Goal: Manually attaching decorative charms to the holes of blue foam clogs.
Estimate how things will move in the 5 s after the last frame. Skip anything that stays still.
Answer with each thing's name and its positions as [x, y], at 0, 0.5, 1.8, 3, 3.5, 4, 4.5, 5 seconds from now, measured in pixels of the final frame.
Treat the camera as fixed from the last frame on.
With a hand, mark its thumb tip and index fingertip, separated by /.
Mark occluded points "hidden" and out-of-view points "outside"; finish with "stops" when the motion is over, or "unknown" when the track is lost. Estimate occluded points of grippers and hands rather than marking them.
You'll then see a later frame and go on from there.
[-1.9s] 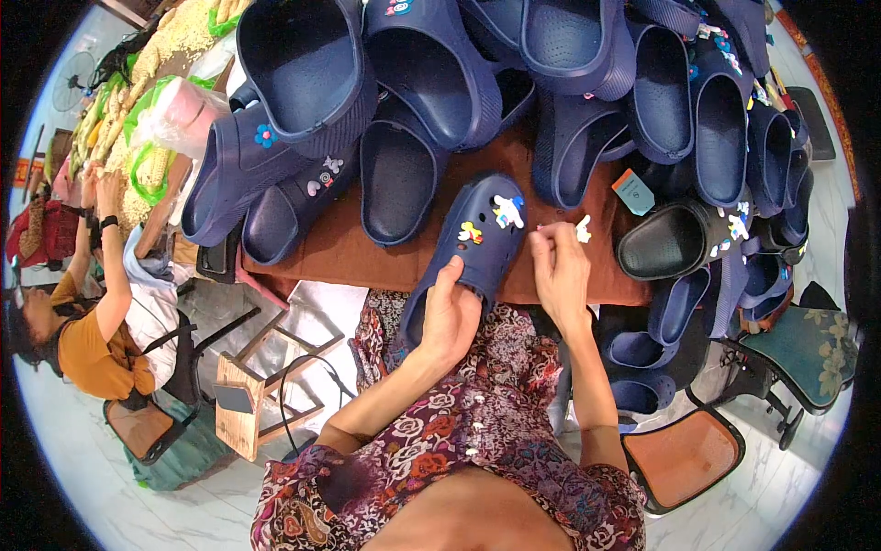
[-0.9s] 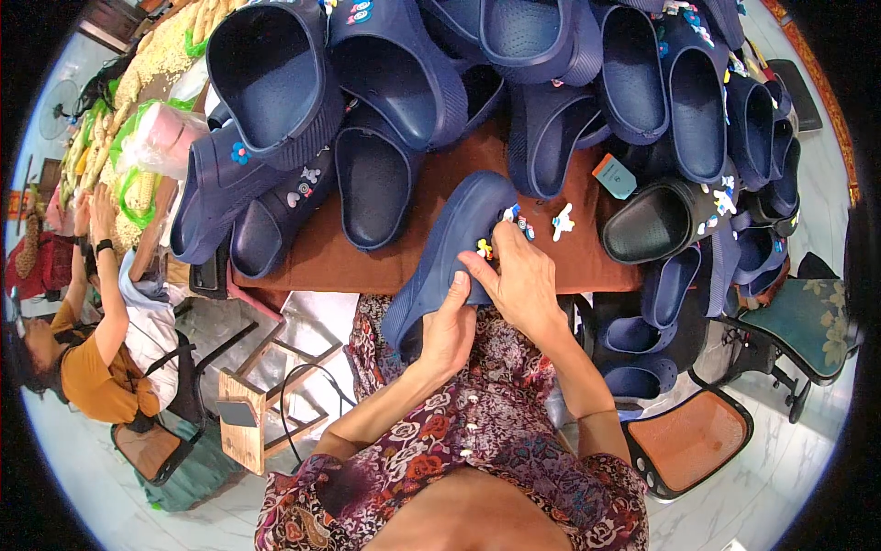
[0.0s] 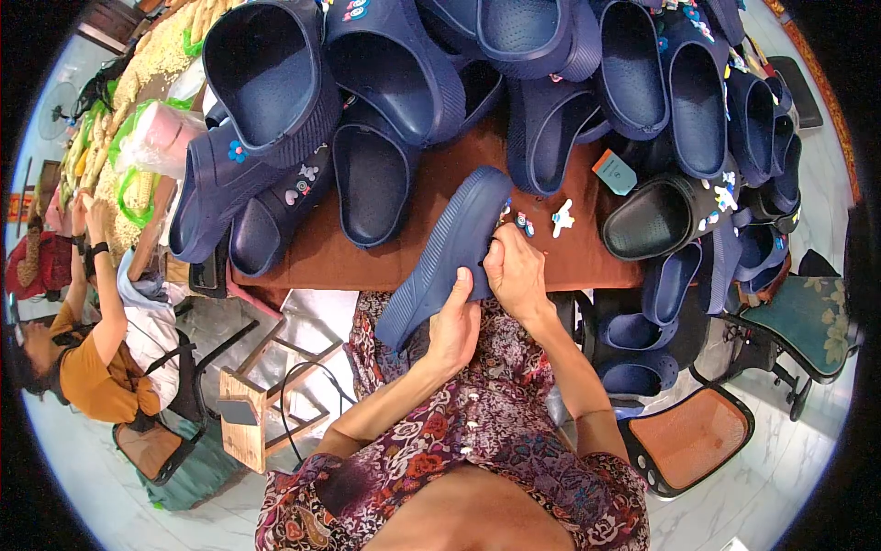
navy foam clog: [443, 252] [451, 241] [444, 255] [442, 237] [445, 238] [456, 273] [453, 240] [446, 227]
white and blue cartoon charm: [505, 208] [514, 209] [510, 212] [571, 215] stops
left hand: [459, 269]/[467, 251] [450, 260]/[467, 240] [478, 289]/[479, 268] [436, 244]/[440, 234] [441, 261]/[438, 263] [442, 288]/[452, 286] [436, 241]/[451, 234] [431, 218]/[439, 227]
right hand: [490, 242]/[495, 241] [519, 224]/[509, 231] [489, 216]/[515, 215] [581, 227]/[588, 209] [555, 244]/[557, 226] [551, 269]/[560, 242] [556, 252]/[560, 231] [553, 238]/[562, 219]

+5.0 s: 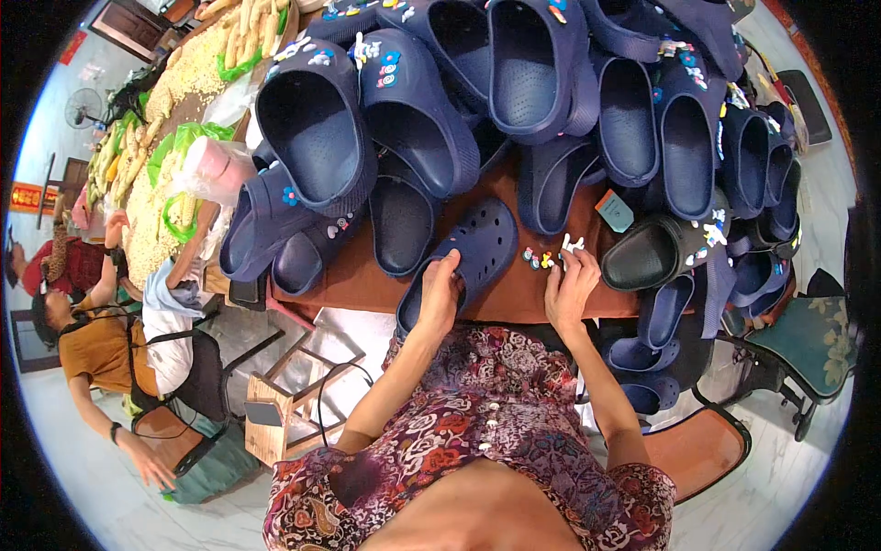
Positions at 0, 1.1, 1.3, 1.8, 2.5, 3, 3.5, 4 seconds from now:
navy foam clog: [464, 259] [490, 261] [499, 260] [517, 274] [489, 263] [446, 280] stops
left hand: [451, 251]/[458, 259] [453, 259]/[463, 256] [458, 258]/[456, 257] [469, 282]/[465, 271] [477, 284]/[466, 255] [468, 291]/[452, 260] [468, 282]/[472, 277] [479, 294]/[487, 287]
right hand: [559, 268]/[567, 251] [555, 278]/[558, 267] [541, 312]/[542, 302] [516, 308]/[533, 282] [520, 217]/[531, 203] [507, 210]/[521, 196] [658, 230]/[674, 223] [722, 189]/[750, 191]

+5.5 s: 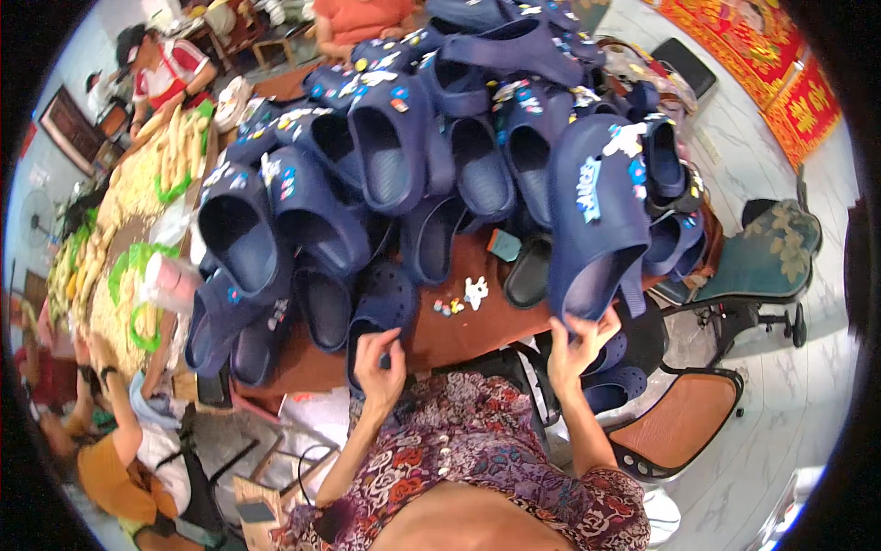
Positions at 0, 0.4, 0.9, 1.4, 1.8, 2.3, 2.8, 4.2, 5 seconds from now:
navy foam clog: [599, 214] [421, 290] [410, 318] [406, 322] [408, 320] [408, 321] [409, 328] stops
blue Alice banner charm: [589, 190] [394, 299] [394, 301] [401, 305] [402, 301] [399, 300] [447, 279] [466, 269] [466, 269]
blue flower charm: [637, 171] [434, 252] [434, 281] hidden hidden hidden [435, 295] [446, 294] [458, 291]
small pink candy charm: [640, 191] [447, 265] [441, 293] hidden hidden hidden [442, 308] stops
white long-eared puppy charm: [624, 139] [408, 232] [426, 259] [434, 275] [437, 277] [434, 276] stops
left hand: [396, 342]/[397, 330] [446, 354]/[415, 314] [416, 360]/[388, 328] [418, 372]/[387, 335] [416, 375]/[385, 337] [414, 374]/[385, 335] [408, 372]/[383, 338] stops
right hand: [554, 318]/[569, 319] [463, 386]/[465, 378] [462, 342]/[473, 330] [406, 328]/[432, 307] [416, 322]/[424, 298] [423, 319]/[420, 298] [473, 283]/[468, 275] [452, 295]/[452, 298] [443, 309]/[449, 318]

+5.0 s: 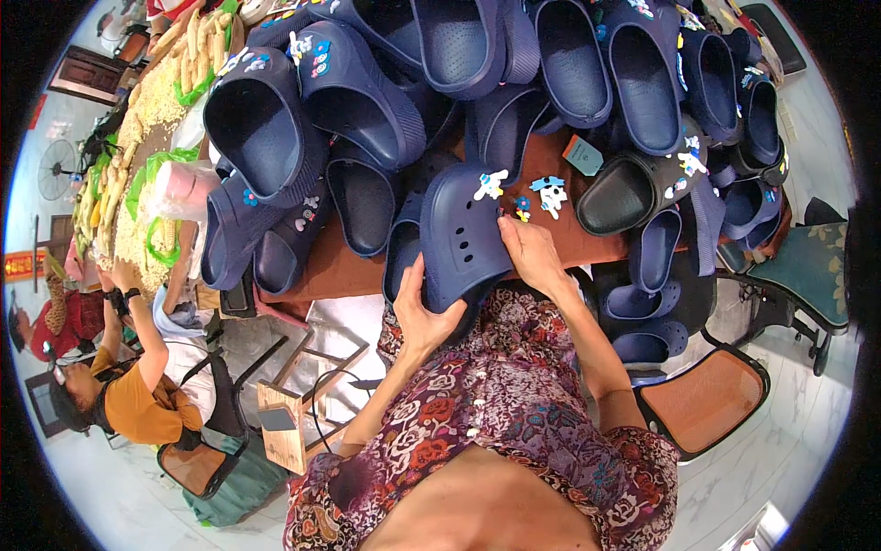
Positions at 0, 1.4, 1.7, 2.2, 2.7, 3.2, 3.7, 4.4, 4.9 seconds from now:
navy foam clog: [465, 244] [453, 256] [455, 252] [449, 260] [446, 260] [450, 261] [456, 258] [472, 236] [524, 213]
small pink candy charm: [501, 214] hidden hidden hidden [539, 219] stops
white long-eared puppy charm: [490, 185] [517, 209] [521, 213] [516, 223] [514, 229] [508, 231] [531, 218] [556, 199] [556, 199]
left hand: [456, 297]/[423, 253] [472, 309]/[462, 289] [475, 272]/[464, 242] [480, 284]/[480, 263] [488, 279]/[484, 267] [488, 272]/[481, 256] [492, 264]/[488, 250] [459, 239]/[475, 228] [478, 233]/[506, 230]
right hand: [503, 222]/[506, 232] [512, 209]/[516, 198] [508, 218]/[525, 200] [508, 231]/[522, 205] [508, 234]/[519, 226] [511, 236]/[516, 227] [526, 222]/[537, 215] [511, 264]/[521, 240] [475, 288]/[489, 251]

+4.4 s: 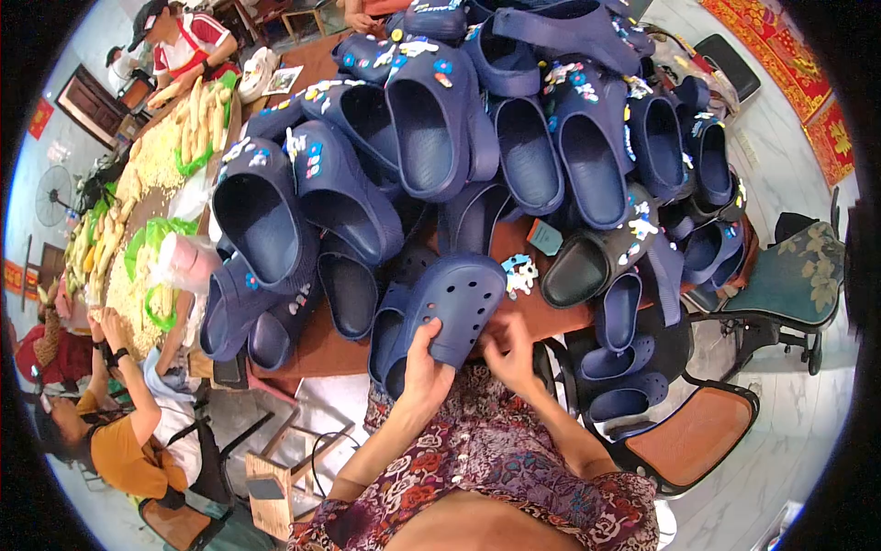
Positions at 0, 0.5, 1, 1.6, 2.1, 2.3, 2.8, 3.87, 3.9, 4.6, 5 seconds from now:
navy foam clog: [446, 317] [487, 293] [652, 358] [639, 382] [641, 380] [646, 375] stops
navy foam clog with Alice banner and charms: [709, 157] [709, 157] [709, 157] [709, 157] [709, 157] [709, 157] [709, 157] [710, 168] [712, 171] [724, 192] [569, 255]
left hand: [435, 320]/[448, 309] [451, 314]/[475, 310] [465, 340]/[470, 321] [469, 348]/[476, 332] [472, 350]/[478, 334] [471, 350]/[478, 335] [475, 351]/[480, 334] [466, 348]/[476, 336] [467, 348]/[477, 336] [467, 347]/[477, 337] [470, 343]/[465, 317]
right hand: [484, 340]/[492, 317] [452, 362]/[463, 329] [609, 367]/[614, 361] [624, 396]/[630, 402] [635, 389]/[640, 394] [640, 383]/[641, 393] [680, 337]/[695, 340] [710, 228]/[703, 236] [711, 231]/[704, 239] [708, 265]/[703, 258] [610, 331]/[603, 318]

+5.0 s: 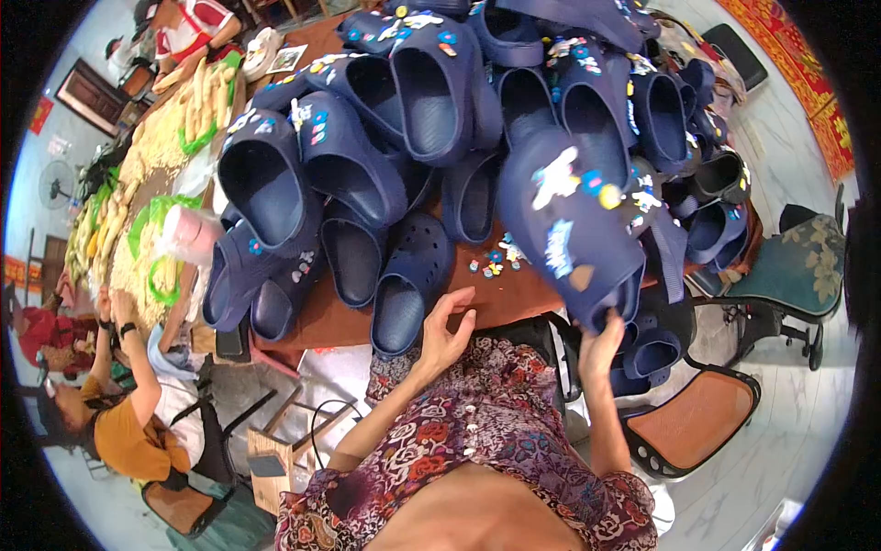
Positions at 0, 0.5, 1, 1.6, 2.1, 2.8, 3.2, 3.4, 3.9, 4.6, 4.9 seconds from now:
navy foam clog with Alice banner and charms: [571, 227] [447, 269] [444, 280] [424, 277] [438, 279] [462, 294] [448, 297] [444, 297] [449, 292] stops
blue flower charm: [494, 256] [494, 256] [494, 256] [494, 256] hidden hidden hidden hidden [522, 269] [494, 304] [494, 304]
left hand: [472, 316]/[467, 289] [478, 325]/[395, 271] [434, 322]/[401, 265] [420, 339]/[413, 314] [440, 291]/[441, 276] [457, 310]/[472, 300] [432, 320]/[450, 303] [429, 320]/[443, 304] [437, 316]/[448, 299] [430, 313]/[452, 293] [431, 313]/[456, 296]
right hand: [612, 307]/[605, 295] [507, 340]/[506, 325] [478, 341]/[489, 309] [455, 314]/[469, 272] [494, 307]/[491, 289] [525, 270]/[522, 246] [532, 270]/[533, 259] [522, 277]/[525, 266] [524, 277]/[527, 273] [498, 315]/[501, 302] [498, 311]/[497, 303]

